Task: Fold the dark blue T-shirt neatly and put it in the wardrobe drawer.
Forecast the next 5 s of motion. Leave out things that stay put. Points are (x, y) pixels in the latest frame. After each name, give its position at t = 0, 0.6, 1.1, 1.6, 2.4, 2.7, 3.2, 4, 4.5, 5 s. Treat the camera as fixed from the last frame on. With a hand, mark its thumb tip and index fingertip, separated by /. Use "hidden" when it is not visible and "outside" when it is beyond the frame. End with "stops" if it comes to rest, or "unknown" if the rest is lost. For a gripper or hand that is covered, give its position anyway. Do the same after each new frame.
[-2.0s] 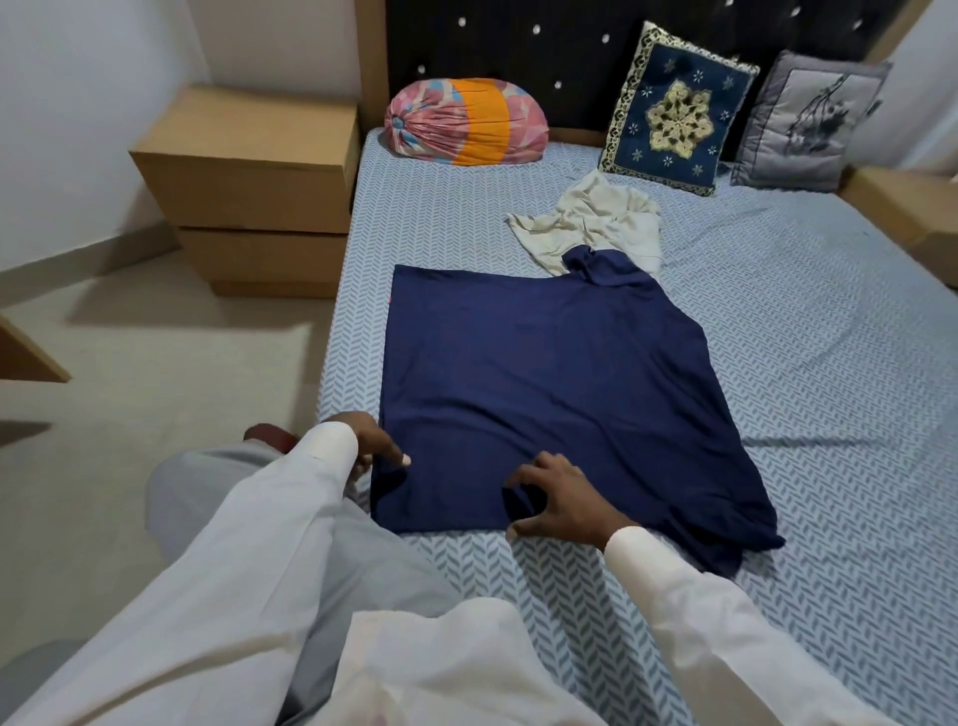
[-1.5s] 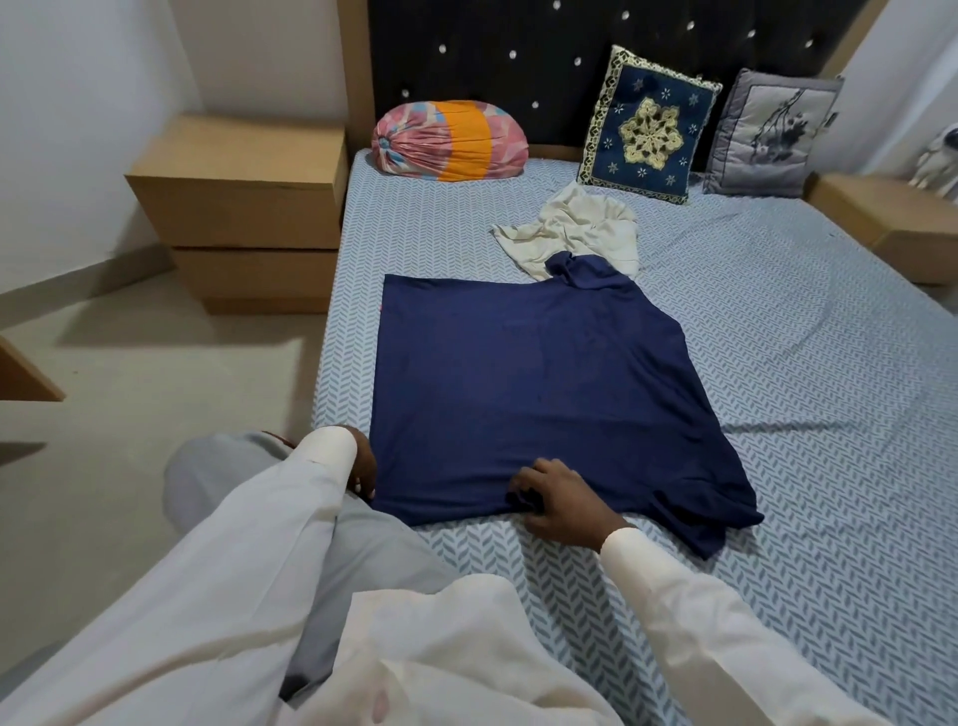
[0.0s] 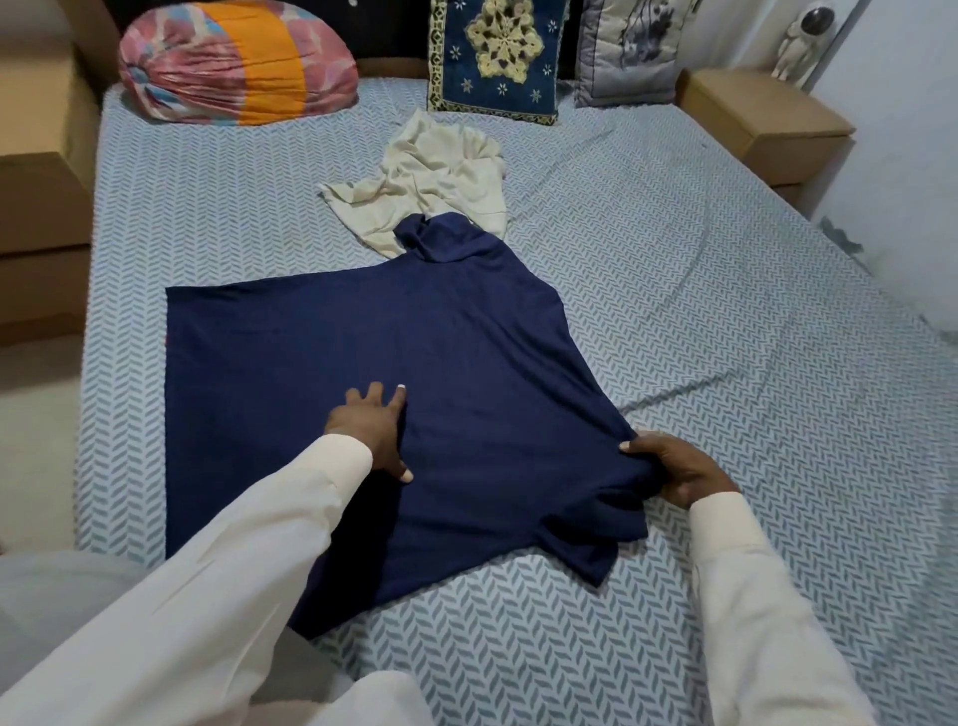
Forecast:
dark blue T-shirt: (404, 412) (394, 401) (400, 395) (396, 393) (396, 394) (395, 400) (394, 401) (400, 393) (400, 404) (402, 419)
left hand: (412, 480)/(400, 385) (417, 432)/(391, 359) (417, 432)/(390, 356) (417, 432)/(391, 355) (406, 381)/(386, 294) (406, 380)/(385, 288) (405, 378)/(375, 296) (451, 505)/(460, 462) (414, 605)/(431, 519) (363, 587)/(378, 577)
right hand: (617, 449)/(614, 440) (554, 397)/(559, 391) (611, 362)/(613, 351) (647, 367)/(643, 353) (586, 303)/(590, 312) (548, 284)/(553, 291) (530, 333)/(541, 320) (595, 451)/(618, 455) (621, 457)/(633, 464) (654, 460)/(654, 461)

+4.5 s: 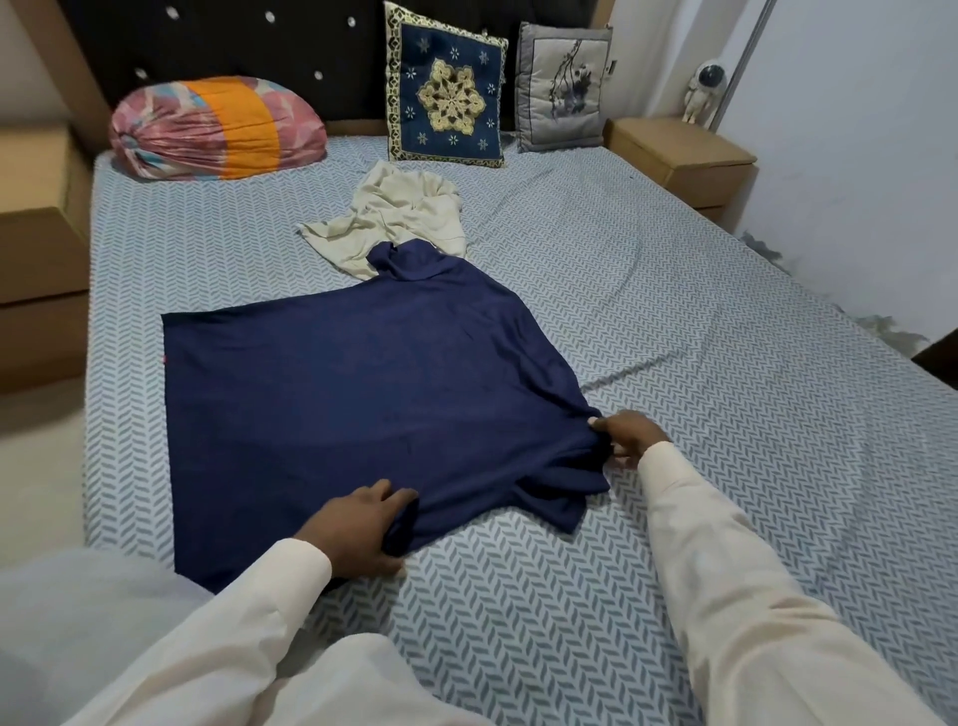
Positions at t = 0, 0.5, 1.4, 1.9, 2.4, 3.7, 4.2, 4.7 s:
dark blue T-shirt: (382, 392) (384, 401) (394, 386) (387, 394) (381, 403) (374, 404) (367, 372) (362, 365)
left hand: (406, 562)/(416, 489) (358, 551)/(372, 543) (406, 479)/(384, 407) (411, 546)/(398, 511) (293, 547)/(310, 511) (224, 568)/(218, 572) (192, 456)/(190, 453) (180, 445)/(173, 443)
right hand: (580, 426)/(592, 432) (610, 426)/(610, 429) (572, 358)/(577, 355) (573, 460)/(583, 460) (532, 487)/(554, 478) (513, 460)/(518, 462) (469, 375)/(462, 378) (446, 355)/(442, 358)

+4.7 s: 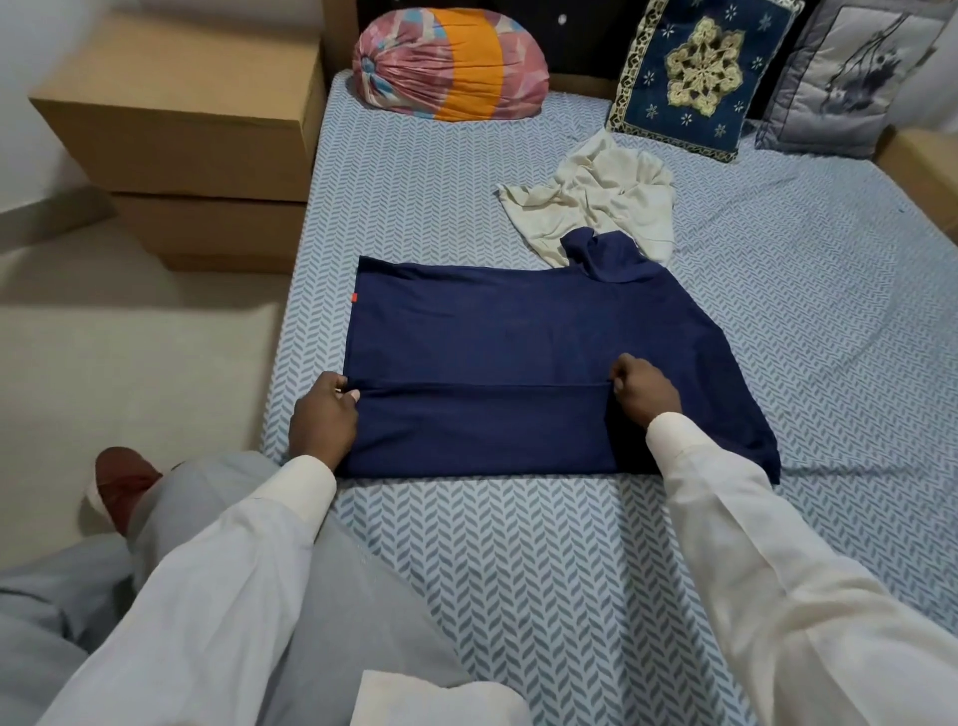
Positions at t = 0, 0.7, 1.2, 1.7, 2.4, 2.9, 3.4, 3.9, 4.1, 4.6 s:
left hand: (352, 393)/(346, 388) (549, 462)/(559, 420) (547, 442)/(562, 405) (549, 447)/(526, 379) (543, 449)/(525, 379) (544, 448)/(525, 379) (544, 447)/(526, 381) (434, 396)/(414, 382) (412, 390)/(385, 390) (407, 360)/(390, 361)
right hand: (623, 380)/(616, 381) (666, 454)/(665, 438) (757, 388)/(765, 387) (751, 419)/(760, 412) (691, 340)/(690, 311) (691, 353)/(698, 359) (656, 397)/(655, 378) (637, 371)/(660, 352) (637, 363)/(649, 350) (621, 335)/(637, 315)

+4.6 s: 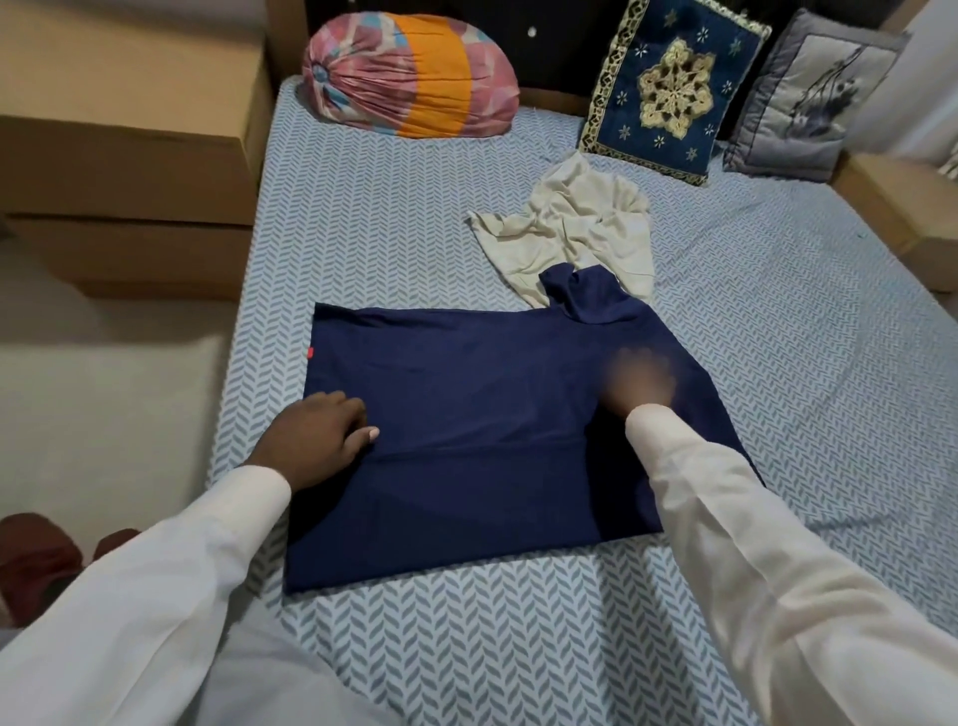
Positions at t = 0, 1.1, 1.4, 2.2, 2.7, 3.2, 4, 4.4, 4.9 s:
dark blue T-shirt: (516, 427) (526, 438) (535, 451) (533, 452) (527, 456) stops
left hand: (374, 431)/(354, 430) (298, 370)/(314, 364) (293, 446)/(303, 444) (457, 469)/(437, 406) (461, 475)/(436, 409) (473, 479)/(455, 389) (473, 481)/(450, 384) (473, 480)/(451, 381) (473, 476)/(445, 392)
right hand: (607, 384)/(623, 361) (588, 377)/(591, 368) (600, 420)/(602, 412) (574, 404)/(570, 370) (711, 442)/(739, 444) (656, 353)/(664, 374) (634, 405)/(627, 395) (678, 398)/(681, 379) (693, 405)/(713, 397)

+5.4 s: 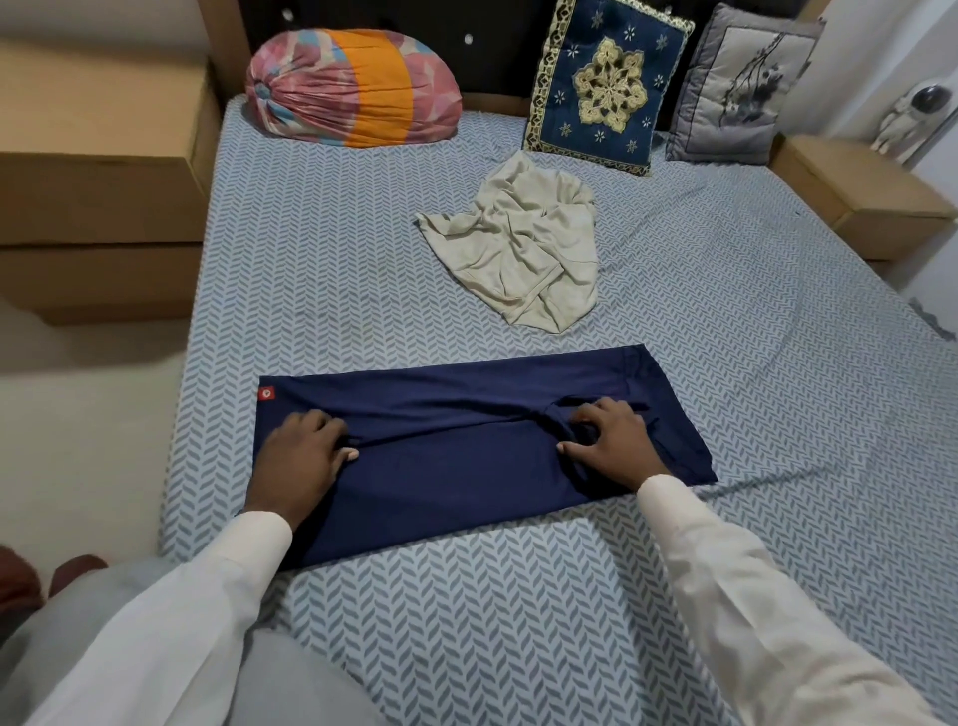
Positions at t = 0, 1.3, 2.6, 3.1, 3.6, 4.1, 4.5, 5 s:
dark blue T-shirt: (479, 440) (480, 439) (482, 443) (495, 445) (505, 444) (515, 444) (517, 442) (523, 435)
left hand: (347, 458)/(334, 450) (408, 409)/(388, 371) (310, 475)/(257, 439) (277, 533)/(265, 528) (302, 535)/(305, 494) (332, 534)/(345, 491) (327, 533)/(327, 469) (350, 535)/(351, 469)
right hand: (565, 446)/(574, 428) (486, 404)/(503, 371) (478, 426)/(481, 418) (233, 448)/(279, 407) (324, 419)/(313, 421) (334, 423)/(351, 415) (318, 403)/(315, 360) (337, 396)/(329, 368)

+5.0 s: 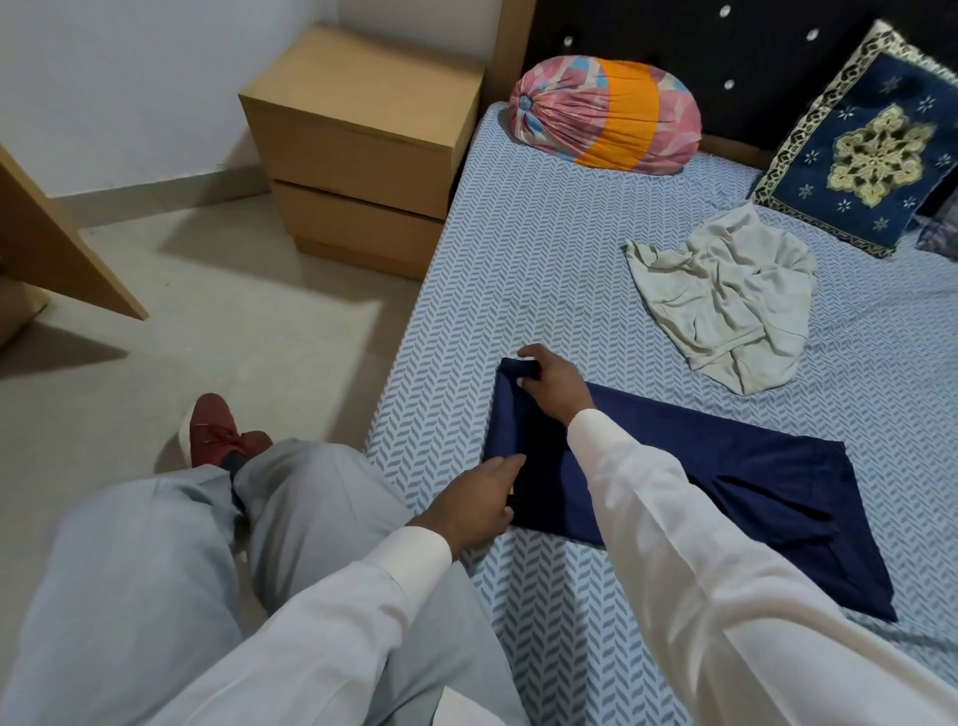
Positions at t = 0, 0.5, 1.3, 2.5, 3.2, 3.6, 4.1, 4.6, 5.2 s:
dark blue T-shirt: (696, 482) (696, 480) (689, 486) (590, 451) (631, 476) (626, 475) (623, 473) (621, 474) (605, 466)
left hand: (508, 504)/(523, 448) (498, 497)/(509, 443) (499, 493)/(481, 488) (503, 490)/(503, 429) (540, 509)/(542, 461) (536, 482)/(518, 441) (519, 483)/(514, 454) (544, 482)/(521, 490) (523, 482)/(509, 481)
right hand: (523, 381)/(522, 355) (524, 382)/(511, 366) (499, 409)/(511, 371) (604, 455)/(616, 401) (710, 504)/(715, 454) (712, 546)/(743, 489) (710, 502)/(718, 455) (659, 452)/(673, 420) (567, 380)/(578, 377)

